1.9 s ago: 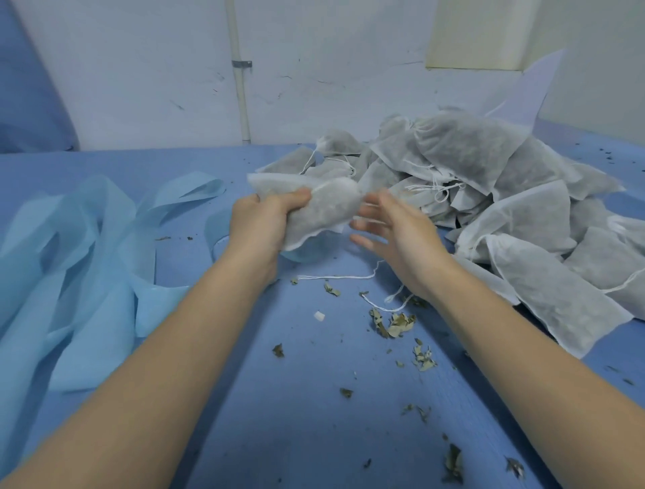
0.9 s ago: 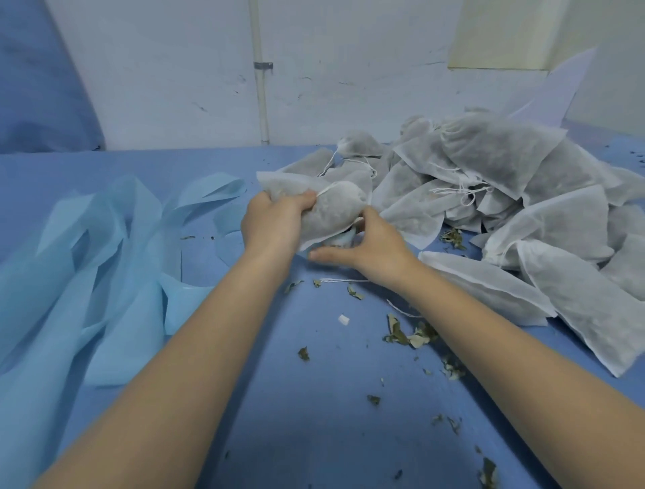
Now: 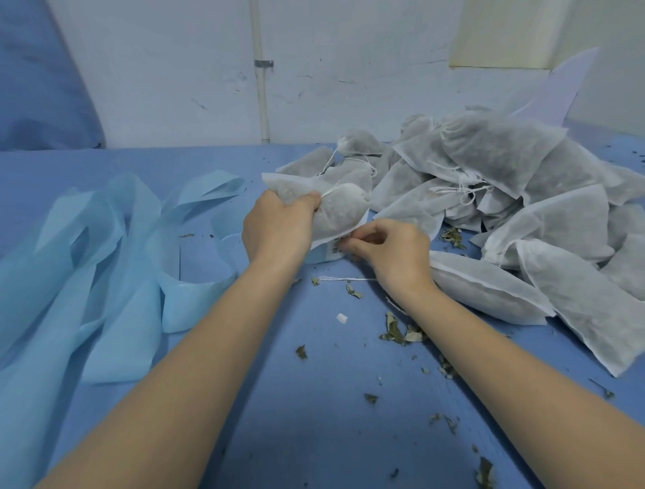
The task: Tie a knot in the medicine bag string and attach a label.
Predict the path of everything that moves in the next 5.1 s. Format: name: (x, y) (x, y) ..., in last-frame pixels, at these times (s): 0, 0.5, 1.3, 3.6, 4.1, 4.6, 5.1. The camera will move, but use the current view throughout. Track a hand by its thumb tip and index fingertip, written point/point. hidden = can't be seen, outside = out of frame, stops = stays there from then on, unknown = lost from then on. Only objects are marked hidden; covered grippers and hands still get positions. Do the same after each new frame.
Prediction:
white drawstring medicine bag: (322, 208) (322, 206) (354, 210) hidden hidden hidden hidden
white drawstring medicine bag: (486, 287) (486, 287) (486, 287) (421, 251) (375, 200) (374, 251) (321, 266)
label roll with blue backing strip: (326, 251) (331, 228) stops
small white printed label: (338, 247) (324, 273) (372, 218) hidden hidden hidden hidden
left hand: (310, 187)/(293, 198) (308, 187)/(290, 194) (366, 219)/(372, 199) (415, 248)/(421, 233) (372, 224)/(379, 229) (380, 250)/(336, 161) (398, 253)/(378, 176)
right hand: (338, 242)/(347, 241) (321, 281)/(333, 273) (361, 213)/(383, 214) (409, 190)/(392, 200) (434, 168)/(385, 196) (389, 221)/(402, 259) (389, 208)/(375, 234)

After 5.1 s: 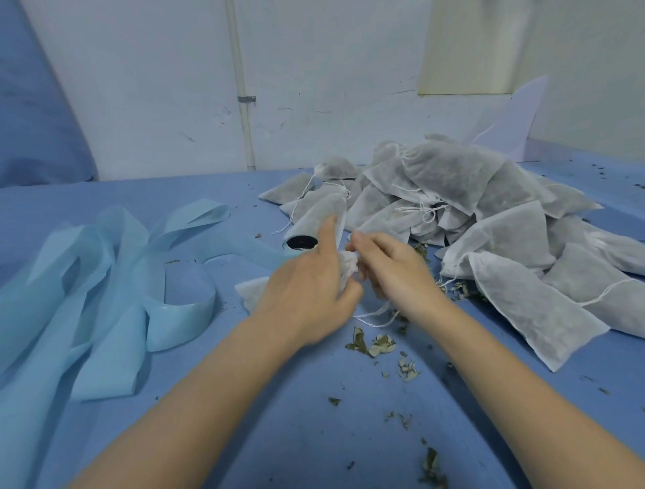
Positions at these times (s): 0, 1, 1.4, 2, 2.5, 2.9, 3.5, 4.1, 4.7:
white drawstring medicine bag: (292, 284) (263, 297) (259, 299) (259, 299) (256, 300) (254, 302) (256, 304) (254, 304) (293, 298)
left hand: (359, 269)/(338, 203) (340, 244)/(348, 259) (336, 248)/(338, 252) (331, 245)/(332, 260) (342, 250)/(353, 264) (338, 255)/(339, 262) (332, 253)/(335, 260) (330, 255)/(328, 258) (340, 236)/(350, 244)
right hand: (350, 230)/(340, 253) (364, 231)/(372, 252) (357, 258)/(338, 232) (345, 270)/(327, 249) (338, 260)/(336, 271) (342, 260)/(338, 269) (341, 266)/(334, 265) (342, 261)/(339, 267) (342, 238)/(341, 248)

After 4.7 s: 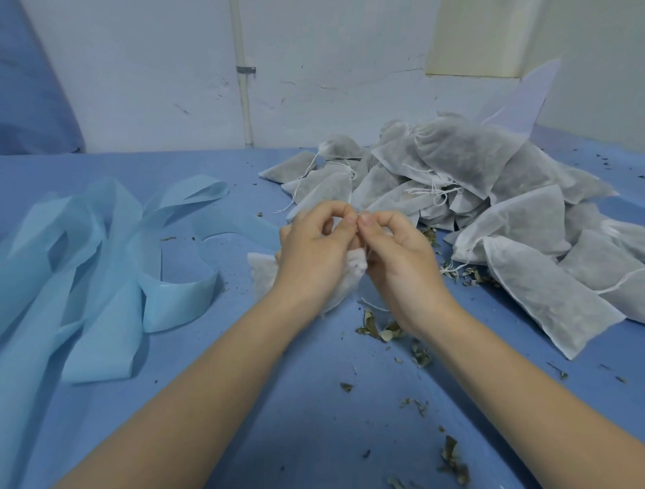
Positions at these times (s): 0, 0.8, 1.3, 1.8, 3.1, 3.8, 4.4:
white drawstring medicine bag: (302, 278) (362, 271) (355, 261) (353, 264) (295, 214) (302, 215) (302, 212)
label roll with blue backing strip: (304, 226) (304, 226) (304, 226) (304, 226) (314, 245) (313, 254) (310, 246)
small white printed label: hidden hidden hidden hidden hidden (321, 251) (306, 271)
left hand: (354, 214)/(365, 222) (371, 219)/(342, 233) (336, 224)/(347, 245) (349, 243)/(353, 250) (276, 199)/(281, 209) (278, 199)/(275, 220) (283, 198)/(274, 220)
right hand: (356, 216)/(354, 226) (408, 196)/(409, 208) (364, 222)/(355, 222) (356, 246)/(348, 249) (286, 250)/(311, 216) (320, 249)/(323, 240) (296, 282)/(310, 267)

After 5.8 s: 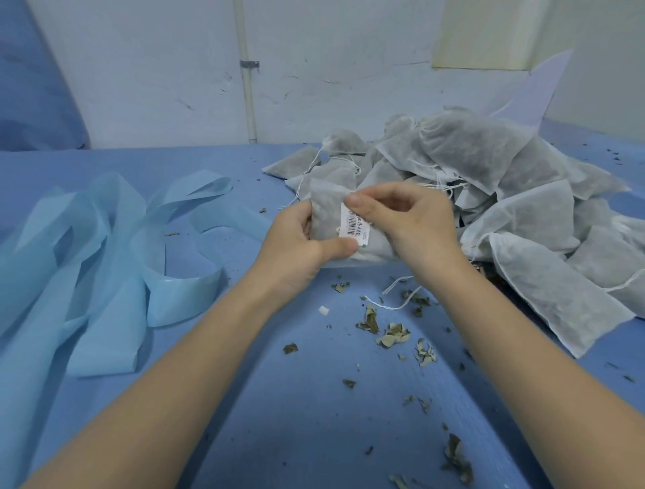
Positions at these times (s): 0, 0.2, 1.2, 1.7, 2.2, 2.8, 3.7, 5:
white drawstring medicine bag: (560, 291) (560, 291) (560, 291) (560, 291) (571, 283) (364, 269) (304, 279) (291, 291)
left hand: (355, 243)/(351, 216) (361, 214)/(355, 206) unknown
right hand: (344, 194)/(352, 192) (351, 182)/(349, 184) (180, 119)/(207, 123) (391, 179)/(380, 184) (459, 201)/(448, 203) (388, 215)/(428, 252) (408, 215)/(419, 238) (380, 265)/(349, 212)

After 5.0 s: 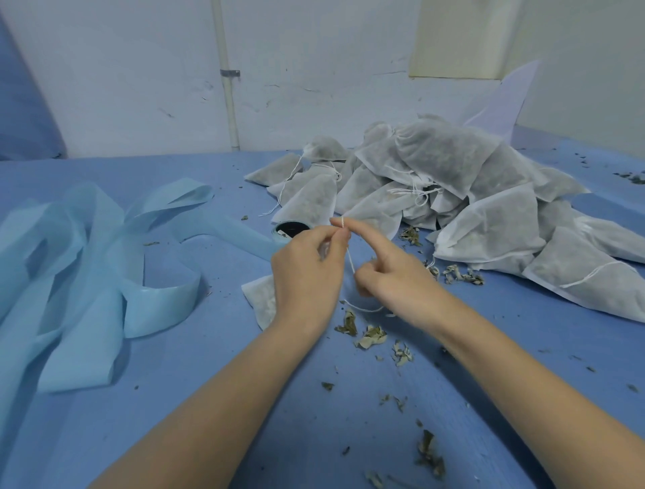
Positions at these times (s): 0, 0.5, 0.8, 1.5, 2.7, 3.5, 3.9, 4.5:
white drawstring medicine bag: (270, 297) (287, 292) (291, 291) (272, 296) (275, 294) (370, 310) (390, 265) (362, 261)
left hand: (344, 225)/(351, 235) (322, 221)/(341, 234) (342, 229)/(359, 242) (350, 227)/(356, 234) (350, 220)/(353, 225) (311, 199)/(322, 202) (377, 223)/(356, 239) (345, 212)/(363, 232)
right hand: (358, 269)/(326, 218) (356, 241)/(364, 231) (351, 239)/(345, 245) (364, 236)/(360, 236) (359, 231)/(353, 234) (356, 213)/(361, 219) (428, 191)/(424, 191) (369, 230)/(365, 229)

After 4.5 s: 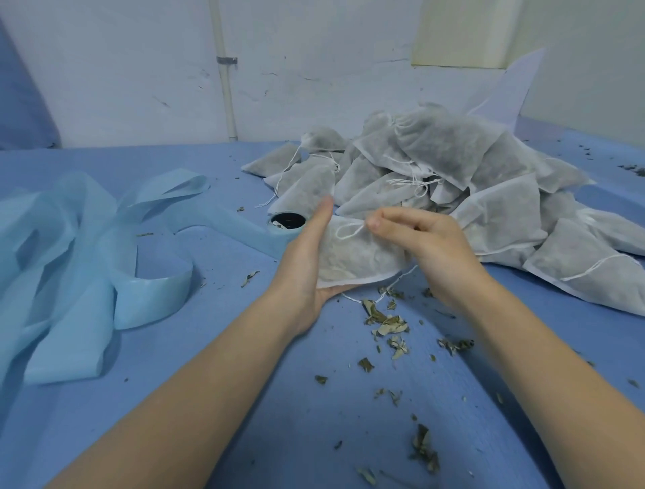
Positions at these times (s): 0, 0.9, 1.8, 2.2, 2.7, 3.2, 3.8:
white drawstring medicine bag: (358, 252) (258, 185) (275, 207) (277, 205) (278, 206) (276, 206) (303, 197)
small white printed label: hidden hidden (306, 239) (303, 246) (305, 243) (284, 262) (312, 215)
left hand: (341, 202)/(360, 223) (237, 173)/(237, 181) (249, 184)/(244, 197) (247, 183)/(239, 196) (245, 185)/(235, 198) (243, 182)/(232, 195) (308, 190)/(301, 184)
right hand: (366, 220)/(362, 220) (316, 219)/(308, 207) (264, 248)/(291, 217) (294, 253)/(306, 230) (298, 244)/(310, 242) (273, 273)/(292, 267) (307, 214)/(318, 206)

